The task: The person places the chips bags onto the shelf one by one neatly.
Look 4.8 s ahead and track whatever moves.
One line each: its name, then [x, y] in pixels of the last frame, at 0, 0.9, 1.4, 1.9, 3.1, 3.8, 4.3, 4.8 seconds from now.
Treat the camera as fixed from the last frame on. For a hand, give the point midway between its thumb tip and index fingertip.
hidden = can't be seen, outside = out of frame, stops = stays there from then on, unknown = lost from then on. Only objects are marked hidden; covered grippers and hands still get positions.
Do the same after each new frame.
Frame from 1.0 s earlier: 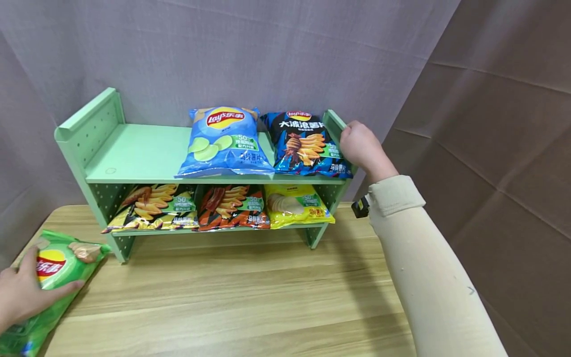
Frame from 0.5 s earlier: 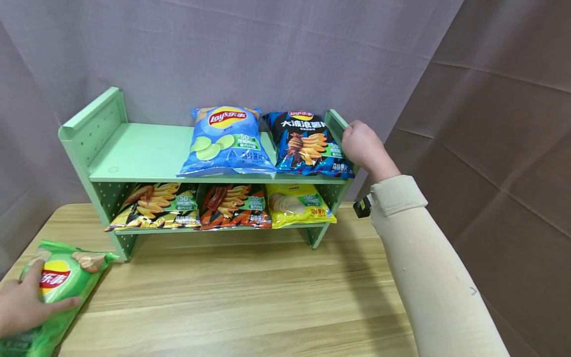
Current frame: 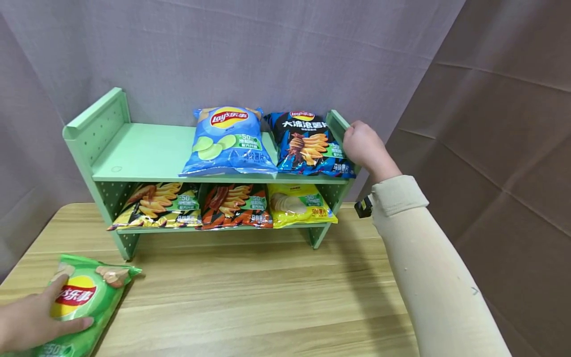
green Lay's chips bag: [74, 313] [127, 314] [128, 312] [131, 310] [152, 303] [159, 300] [159, 278] [151, 218]
left hand: [89, 299] [132, 294] [130, 293] [132, 292] [162, 280] [162, 278] [154, 262] [136, 212]

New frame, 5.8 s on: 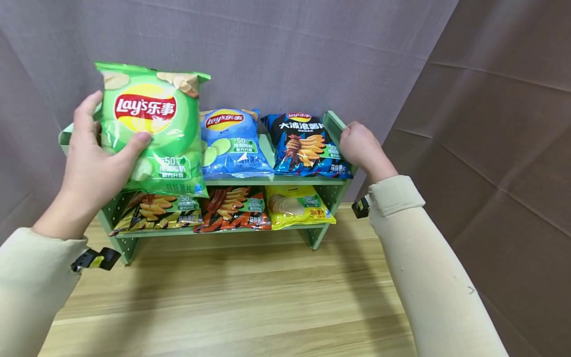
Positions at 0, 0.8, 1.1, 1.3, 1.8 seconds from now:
green Lay's chips bag: [151, 128] [157, 149] [150, 148] [141, 139] hidden
left hand: [137, 116] [192, 160] [198, 172] [180, 163] unknown

